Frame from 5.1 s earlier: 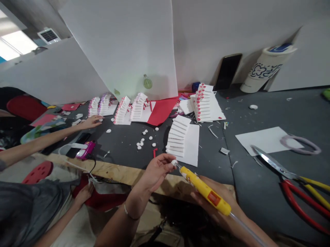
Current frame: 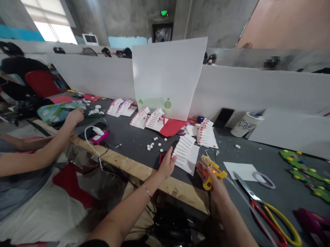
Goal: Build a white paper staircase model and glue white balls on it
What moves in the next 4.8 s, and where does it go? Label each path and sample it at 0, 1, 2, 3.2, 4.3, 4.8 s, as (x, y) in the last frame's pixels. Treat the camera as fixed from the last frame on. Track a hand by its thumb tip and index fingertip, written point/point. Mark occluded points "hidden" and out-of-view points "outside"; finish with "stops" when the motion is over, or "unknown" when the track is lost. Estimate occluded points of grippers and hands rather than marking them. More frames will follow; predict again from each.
left hand: (174, 156)/(172, 148) (170, 154)/(171, 147) (165, 153)/(167, 148) (172, 157)/(174, 154) (169, 158)/(174, 155) (169, 157)/(174, 154)

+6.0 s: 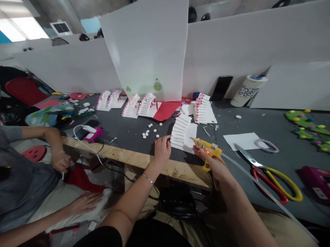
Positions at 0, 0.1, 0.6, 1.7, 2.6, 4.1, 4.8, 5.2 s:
yellow hot glue gun: (208, 149) (208, 149) (208, 149) (208, 148) (211, 140) hidden (192, 144) (191, 143)
small white ball: hidden hidden hidden (147, 131) (173, 124) stops
left hand: (167, 143)/(171, 137) (167, 143)/(171, 137) (168, 143)/(172, 138) (148, 133)/(150, 131) (173, 127)/(175, 122) (172, 125)/(172, 127) stops
right hand: (200, 149)/(195, 146) (200, 149)/(195, 146) (200, 149)/(195, 146) (199, 149)/(195, 146) (200, 141)/(196, 143) unknown

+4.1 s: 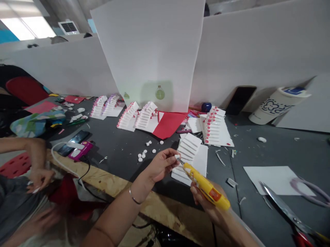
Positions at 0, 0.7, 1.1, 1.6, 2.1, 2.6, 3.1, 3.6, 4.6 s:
yellow hot glue gun: hidden (204, 185) (204, 184) (219, 173) (213, 167) (205, 168) (201, 169) (200, 170) (218, 166)
small white ball: (177, 157) (178, 157) (179, 156) (175, 147) (179, 155) stops
left hand: (178, 158)/(177, 157) (178, 158)/(177, 157) (178, 158)/(176, 157) (175, 149)/(172, 146) (176, 157)/(176, 154) (177, 157)/(178, 157) (176, 156)/(177, 156) (176, 156)/(177, 156) (162, 143)/(162, 150)

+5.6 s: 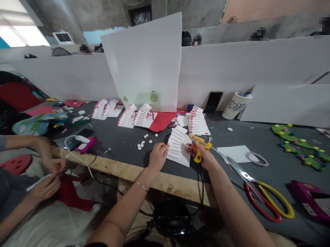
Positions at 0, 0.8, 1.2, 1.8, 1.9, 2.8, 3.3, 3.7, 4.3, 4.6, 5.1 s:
yellow hot glue gun: (200, 143) (201, 142) (200, 142) (200, 142) (202, 142) (201, 142) (206, 142) (214, 140) (206, 143) (204, 142) (199, 144)
small white ball: hidden hidden hidden hidden hidden hidden hidden hidden (142, 145) (168, 144) (170, 144)
left hand: (167, 150)/(170, 148) (168, 148)/(169, 146) (167, 148)/(168, 148) (166, 144)/(166, 143) (167, 145)/(166, 143) (168, 148)/(168, 144) (168, 147)/(168, 142) (168, 148)/(168, 142) (142, 138)/(143, 140) (166, 147)/(169, 146) (168, 147)/(171, 145)
right hand: (194, 141)/(192, 146) (193, 141)/(192, 146) (194, 141)/(193, 146) (194, 140)/(193, 146) (194, 140)/(193, 145) (194, 140)/(194, 146) (200, 138)/(199, 144) (211, 136)/(207, 142) (200, 142)/(199, 146) (198, 143)/(197, 147) (193, 144)/(191, 149)

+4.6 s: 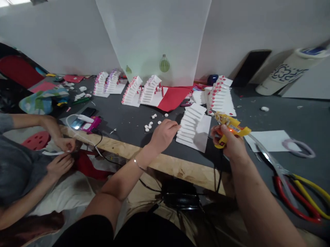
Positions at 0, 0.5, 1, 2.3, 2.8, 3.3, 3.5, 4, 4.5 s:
yellow hot glue gun: (229, 126) (220, 127) (222, 127) (222, 128) (222, 127) (221, 126) stops
small white ball: (180, 126) (182, 125) (183, 119) hidden hidden hidden hidden hidden hidden
small white ball: hidden hidden (161, 122) (181, 127) (182, 122) (182, 119) stops
left hand: (176, 129)/(181, 128) (178, 129)/(182, 127) (162, 124)/(163, 123) (178, 133)/(182, 132) (180, 127)/(183, 124) (180, 124)/(181, 125) stops
right hand: (221, 126)/(217, 130) (213, 128)/(207, 133) (214, 127)/(209, 132) (213, 126)/(207, 132) (213, 126)/(207, 131) (212, 125)/(205, 131) (212, 126)/(204, 131) (211, 125)/(203, 130) (210, 125)/(203, 128)

